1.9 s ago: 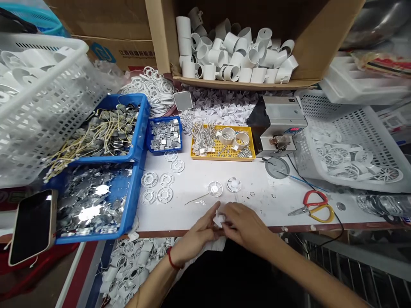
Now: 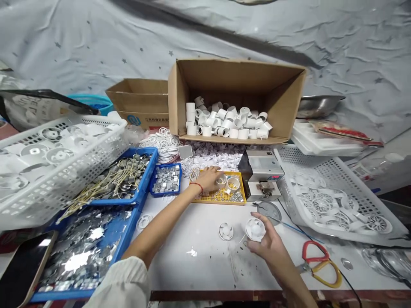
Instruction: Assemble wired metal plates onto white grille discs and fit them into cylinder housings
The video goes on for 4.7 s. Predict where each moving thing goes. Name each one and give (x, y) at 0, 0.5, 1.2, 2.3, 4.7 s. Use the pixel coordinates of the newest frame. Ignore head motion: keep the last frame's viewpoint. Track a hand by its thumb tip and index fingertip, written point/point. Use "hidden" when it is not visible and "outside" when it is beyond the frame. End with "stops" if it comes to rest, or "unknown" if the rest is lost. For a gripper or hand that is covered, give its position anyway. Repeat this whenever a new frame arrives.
white wired fan housing: (255, 229) (230, 200) (232, 215) (221, 233) (213, 241)
small white fan blade: (256, 229) (240, 202) (233, 210) (230, 234) hidden
white cylinder sleeve: (222, 180) (209, 215) (202, 224) (209, 236) (203, 241)
left hand: (219, 185)/(223, 171) (218, 222)/(205, 203) (210, 226)/(197, 219) (201, 221)/(218, 230) (210, 256)/(201, 225)
right hand: (250, 234)/(253, 216) (228, 208)/(239, 189) (215, 216)/(234, 204) (214, 248)/(224, 216) (218, 217)/(220, 236)

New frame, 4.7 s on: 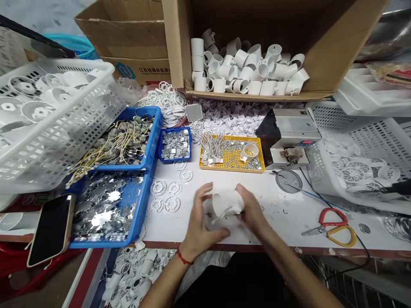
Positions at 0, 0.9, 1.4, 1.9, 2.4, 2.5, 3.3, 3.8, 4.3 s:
white wired fan housing: (231, 205) (203, 185) stops
white wired fan housing: hidden (247, 197) (248, 225) (254, 275) (242, 189) (244, 192) (339, 185) (270, 186) (276, 190)
white cylinder sleeve: (220, 205) (203, 187) stops
white cylinder sleeve: (250, 151) (250, 151) (250, 151) (250, 151) (250, 151) (250, 151) (249, 175) (238, 191) (233, 197)
left hand: (230, 220)/(216, 189) (248, 205)/(244, 185) (265, 259)/(259, 203) (266, 247)/(260, 234) (238, 199)/(234, 203) (241, 201)/(236, 207) (254, 187)/(244, 161) (246, 204)/(231, 176) (237, 201)/(230, 185)
right hand: (235, 182)/(237, 200) (248, 188)/(255, 183) (251, 238)/(238, 218) (238, 245)/(238, 235) (239, 196)/(239, 181) (236, 202)/(240, 179) (339, 188)/(325, 173) (273, 191)/(264, 178) (263, 197)/(281, 175)

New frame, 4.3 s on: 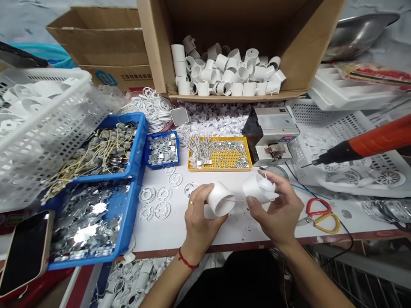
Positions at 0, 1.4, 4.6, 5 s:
white wired fan housing: (259, 188) (241, 196) (219, 195) (219, 195)
white grille disc: hidden hidden (355, 152) (300, 213)
left hand: (225, 203)/(215, 187) (216, 194)/(222, 190) (213, 195)/(219, 183) (259, 221)/(254, 218)
right hand: (247, 196)/(263, 173) (234, 211)/(243, 186) (351, 136)/(349, 139) (317, 210)/(301, 213)

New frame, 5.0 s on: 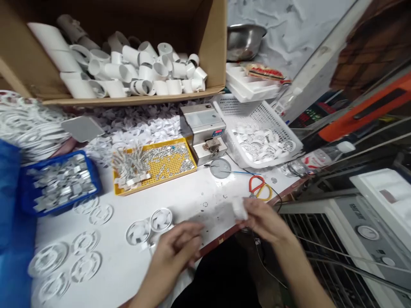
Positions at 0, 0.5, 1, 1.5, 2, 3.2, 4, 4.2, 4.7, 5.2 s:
white wired fan housing: (138, 233) (138, 233) (138, 233) (138, 233) (150, 237) (149, 235) (151, 234) (151, 234) (151, 234) (150, 241)
white wired fan housing: (161, 220) (161, 220) (161, 220) (161, 220) (163, 228) (168, 226) (174, 221) (174, 221) (174, 221) hidden
small white fan blade: (138, 233) (138, 233) (138, 233) (138, 233) (138, 233) (138, 233) (138, 233) (138, 233) (138, 233) (148, 242)
white cylinder sleeve: (138, 234) (138, 234) (138, 234) (138, 234) (151, 238) (152, 237) (151, 236) (151, 236) (151, 236) (148, 244)
white cylinder sleeve: (161, 222) (161, 222) (161, 222) (161, 222) (162, 230) (168, 228) (174, 222) (174, 222) (174, 222) hidden
white grille disc: (240, 209) (187, 244) (187, 245) (192, 227) (174, 224) (171, 225) (174, 219) (174, 219) (174, 219) hidden
white grille disc: hidden hidden hidden hidden hidden hidden (277, 159) (241, 197) (166, 270) (137, 253)
left hand: (201, 241)/(202, 234) (177, 242)/(172, 255) (185, 258)/(185, 266) (170, 243)/(152, 224) (174, 235)/(169, 216) (168, 230)/(166, 213) (182, 222)/(181, 200) (209, 223)/(210, 194) (182, 281)/(177, 284) (163, 249)/(144, 227)
right hand: (249, 202)/(242, 207) (197, 266)/(184, 225) (182, 249)/(186, 247) (188, 243)/(187, 213) (170, 236)/(166, 214) (189, 226)/(187, 201) (274, 157)/(273, 164) (235, 190)/(235, 197) (182, 293)/(172, 245) (159, 254)/(150, 228)

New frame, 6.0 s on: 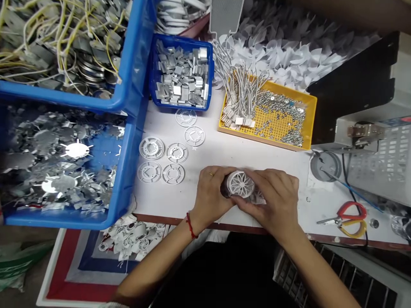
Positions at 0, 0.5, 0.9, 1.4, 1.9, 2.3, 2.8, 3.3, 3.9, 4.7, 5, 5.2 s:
white wired fan housing: (229, 186) (238, 186) (232, 201) (229, 230) (229, 230) (229, 230) (236, 221) (224, 203) (229, 207) (229, 232) (241, 243) (244, 220)
white cylinder sleeve: (227, 187) (237, 188) (230, 205) (229, 232) (229, 232) (229, 232) (226, 216) (224, 206) (229, 210) (230, 236) (242, 247) (245, 231)
white grille disc: (240, 185) (239, 184) (234, 199) (229, 229) (229, 229) (229, 229) (236, 218) (225, 200) (228, 205) (229, 229) (241, 240) (245, 216)
shiny metal plate: hidden hidden hidden hidden hidden (124, 186) (222, 209) (223, 200) (226, 205) (227, 232) (241, 243) hidden
shiny metal plate: hidden hidden hidden hidden hidden hidden hidden hidden hidden (57, 176) (201, 210) (250, 218)
left hand: (238, 189)/(237, 172) (246, 191)/(236, 165) (231, 211)/(232, 180) (84, 197)/(87, 183) (79, 166)/(72, 152) (129, 187)/(119, 172) (229, 215)/(214, 208) (226, 209)/(225, 181) (177, 199)/(174, 175) (102, 176)/(75, 161) (210, 226)/(206, 193) (259, 228)/(255, 205)
right hand: (235, 191)/(243, 168) (245, 198)/(261, 161) (257, 196)/(262, 177) (292, 215)/(293, 177) (252, 240)/(242, 215) (193, 274)/(202, 222) (227, 221)/(230, 212) (229, 206)/(228, 202) (229, 204)/(230, 208) (226, 246)/(224, 226) (209, 250)/(213, 211) (256, 228)/(255, 216)

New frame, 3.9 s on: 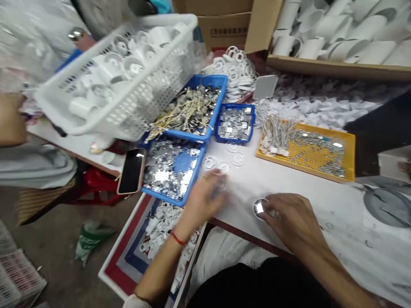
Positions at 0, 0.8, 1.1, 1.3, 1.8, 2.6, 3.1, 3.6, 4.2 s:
white wired fan housing: (262, 210) (261, 214) (269, 211) (273, 210) (287, 196) (287, 196) (290, 197) (292, 198) (296, 192)
white cylinder sleeve: (262, 212) (261, 215) (269, 213) (272, 210) (279, 203) (286, 197) (289, 198) (292, 199) (296, 193)
white grille disc: (262, 209) (261, 212) (269, 209) (275, 207) (290, 195) (290, 194) (293, 196) (295, 197) (297, 190)
shiny metal plate: (260, 207) (260, 211) (269, 208) hidden hidden hidden hidden hidden hidden
shiny metal plate: hidden (174, 163) (243, 192) (278, 208) (291, 193) (292, 192) (295, 194) (297, 197) (299, 190)
left hand: (225, 190)/(224, 174) (190, 167)/(180, 158) (249, 197)/(246, 186) (284, 213)/(284, 204) (287, 200)/(294, 184) (292, 203)/(293, 185) (293, 203)/(297, 190) (297, 205)/(299, 190) (295, 199)/(304, 193)
right hand: (263, 206)/(263, 211) (259, 220)/(258, 207) (248, 210)/(252, 184) (283, 218)/(282, 205) (291, 196)/(295, 193) (295, 201)/(294, 199) (295, 202)/(297, 197) (360, 228)/(360, 222) outside

